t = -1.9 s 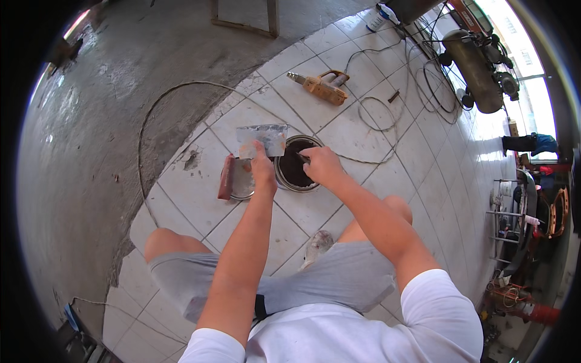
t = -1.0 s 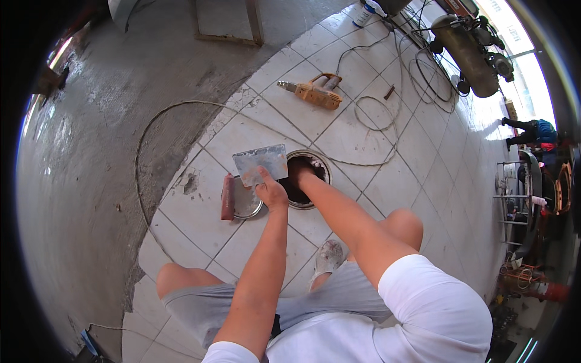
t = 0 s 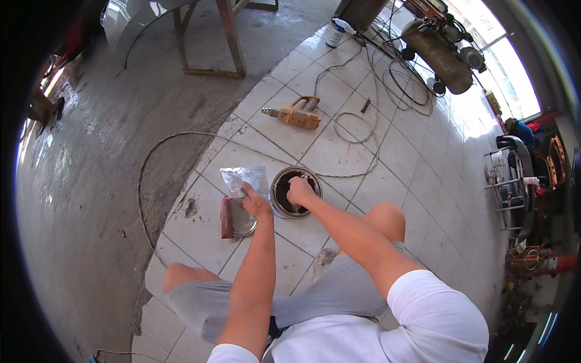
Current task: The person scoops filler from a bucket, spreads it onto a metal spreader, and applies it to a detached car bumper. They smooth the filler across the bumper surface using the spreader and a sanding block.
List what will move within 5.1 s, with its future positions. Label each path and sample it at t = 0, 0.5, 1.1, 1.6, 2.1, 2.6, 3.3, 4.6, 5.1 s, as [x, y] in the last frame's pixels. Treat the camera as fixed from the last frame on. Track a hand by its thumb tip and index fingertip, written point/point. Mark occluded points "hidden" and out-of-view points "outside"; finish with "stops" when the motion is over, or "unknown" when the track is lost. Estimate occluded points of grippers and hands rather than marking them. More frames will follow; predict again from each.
large metal spreader plate: [245, 182] [239, 181] [252, 177] [227, 181] [225, 192] [210, 166] [173, 202] [180, 192] [191, 190]
small metal spreader: [295, 201] [314, 177] [283, 200] [288, 203] [270, 222] [282, 186] [188, 182] [196, 178] [210, 181]
red hardener tube: [226, 218] [226, 218] [226, 218] [226, 218] [226, 218] [226, 218] [229, 219] [240, 192] [244, 196]
left hand: [244, 180]/[257, 186] [231, 180]/[224, 172] [228, 171]/[236, 158] [204, 188]/[207, 172] [203, 193]/[211, 179] [184, 166]/[199, 156] [156, 207]/[163, 199] [164, 193]/[171, 189] [176, 187]/[184, 185]
right hand: [290, 193]/[290, 187] [320, 178]/[318, 167] [305, 231]/[278, 212] [307, 223]/[286, 189] [275, 240]/[272, 198] [282, 190]/[287, 175] [229, 229]/[218, 225] [235, 182]/[229, 187] [238, 177]/[230, 183]

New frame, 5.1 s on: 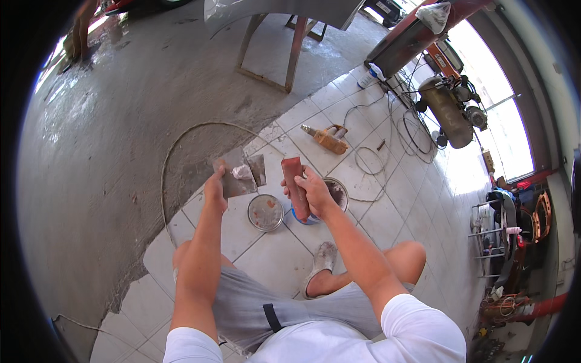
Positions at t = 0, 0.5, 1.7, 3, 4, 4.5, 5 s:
large metal spreader plate: [234, 174] [245, 181] [250, 183] [262, 188] [208, 192] [204, 181] [258, 165]
small metal spreader: [255, 171] [265, 182] [273, 186] [279, 197] [230, 182] [225, 168] [283, 158]
red hardener tube: [296, 188] [314, 178] [295, 180] [284, 178] [264, 210] [281, 205] [344, 194]
round metal can lid: [265, 212] [265, 212] [265, 212] [265, 212] [263, 214] [267, 209] [334, 194]
left hand: [221, 166]/[227, 168] [232, 172]/[237, 172] [237, 173]/[243, 176] [251, 175]/[255, 181] [189, 187]/[193, 185] [185, 176]/[188, 171] [237, 158]/[245, 152]
right hand: [300, 169]/[289, 173] [311, 151]/[299, 160] [287, 179]/[285, 183] [276, 181]/[281, 186] [251, 231]/[260, 199] [262, 232]/[255, 192] [311, 216]/[319, 174]

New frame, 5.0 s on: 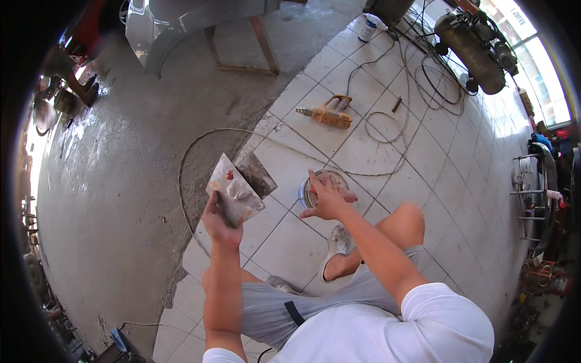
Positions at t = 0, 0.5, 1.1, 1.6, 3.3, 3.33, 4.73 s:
large metal spreader plate: [234, 191] [475, 174] hidden hidden hidden hidden hidden
small metal spreader: [257, 175] [523, 122] hidden hidden hidden hidden hidden
right hand: [300, 220]/[307, 172] [536, 113]/[504, 90] unknown

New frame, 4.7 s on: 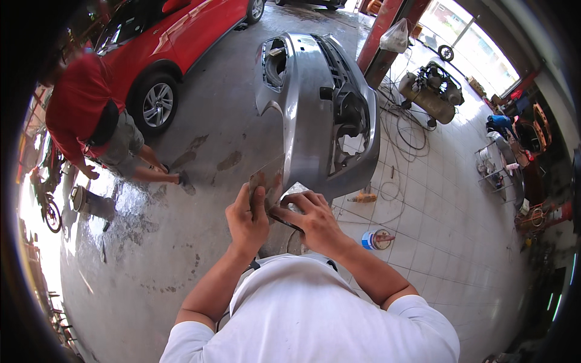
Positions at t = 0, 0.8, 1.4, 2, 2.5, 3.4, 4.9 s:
large metal spreader plate: [267, 184] [242, 203] [225, 184] [252, 187] [250, 189] [264, 183] [272, 201]
small metal spreader: [294, 202] [295, 192] [273, 199] [279, 186] [285, 204] [311, 164] [325, 181]
left hand: [260, 187]/[259, 184] [233, 203]/[235, 198] [221, 190]/[219, 187] [231, 181]/[240, 177] [229, 186]/[236, 179] [244, 173]/[253, 169] [254, 193]/[258, 189]
right hand: [299, 223]/[272, 210] [306, 211]/[278, 205] [288, 220]/[256, 212] [296, 211]/[274, 194] [307, 223]/[288, 207] [317, 193]/[296, 178] [324, 195]/[306, 180]

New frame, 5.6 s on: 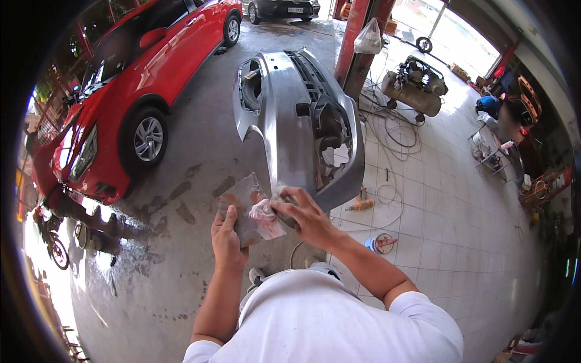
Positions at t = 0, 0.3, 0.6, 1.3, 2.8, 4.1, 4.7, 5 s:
large metal spreader plate: [251, 211] [246, 206] [248, 197] [246, 198] [237, 201] [239, 201] [238, 201] [217, 204]
small metal spreader: [284, 208] [280, 220] [277, 209] [282, 220] [282, 217] [278, 220] [272, 213] [268, 236]
left hand: [230, 206]/[236, 201] [231, 206]/[234, 203] [235, 203]/[234, 202] [221, 195]/[227, 188] [219, 205]/[223, 197] [226, 201]/[228, 199] [228, 212]/[228, 205] [209, 206]/[213, 198]
right hand: [293, 225]/[272, 210] [292, 237]/[268, 234] [293, 234]/[262, 224] [283, 234]/[266, 220] [295, 232]/[281, 215] [293, 237]/[266, 233] [279, 236]/[255, 228] [271, 252]/[258, 238]

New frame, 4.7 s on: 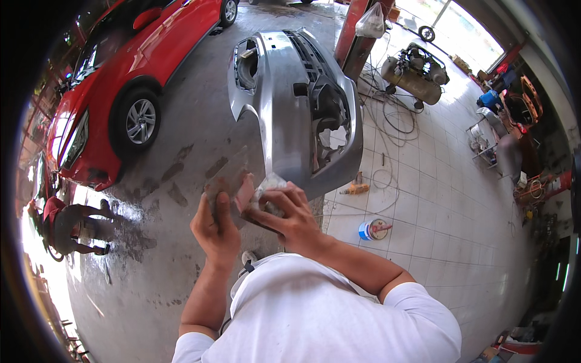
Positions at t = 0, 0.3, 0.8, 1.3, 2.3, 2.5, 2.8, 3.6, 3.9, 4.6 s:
large metal spreader plate: [231, 185] [209, 188] [250, 207] [241, 195] [237, 193] [218, 193] [228, 193] [254, 204] [230, 182] [228, 177]
small metal spreader: [267, 198] [263, 222] [272, 198] [274, 211] [265, 183] [259, 208] [261, 188] [278, 175] [269, 206] [268, 191]
left hand: [220, 197]/[220, 189] [201, 190]/[205, 181] [239, 210]/[239, 209] [217, 193]/[225, 186] [225, 198]/[225, 195] [205, 194]/[206, 188] [205, 190]/[213, 182] [240, 199]/[241, 199] [216, 179]/[218, 176] [217, 175]/[218, 173]
right hand: [274, 222]/[249, 214] [266, 238]/[252, 226] [284, 216]/[257, 209] [278, 226]/[262, 211] [277, 213]/[249, 205] [272, 230]/[244, 224] [277, 213]/[252, 195] [288, 198]/[263, 183] [275, 222]/[251, 214] [277, 216]/[252, 211]

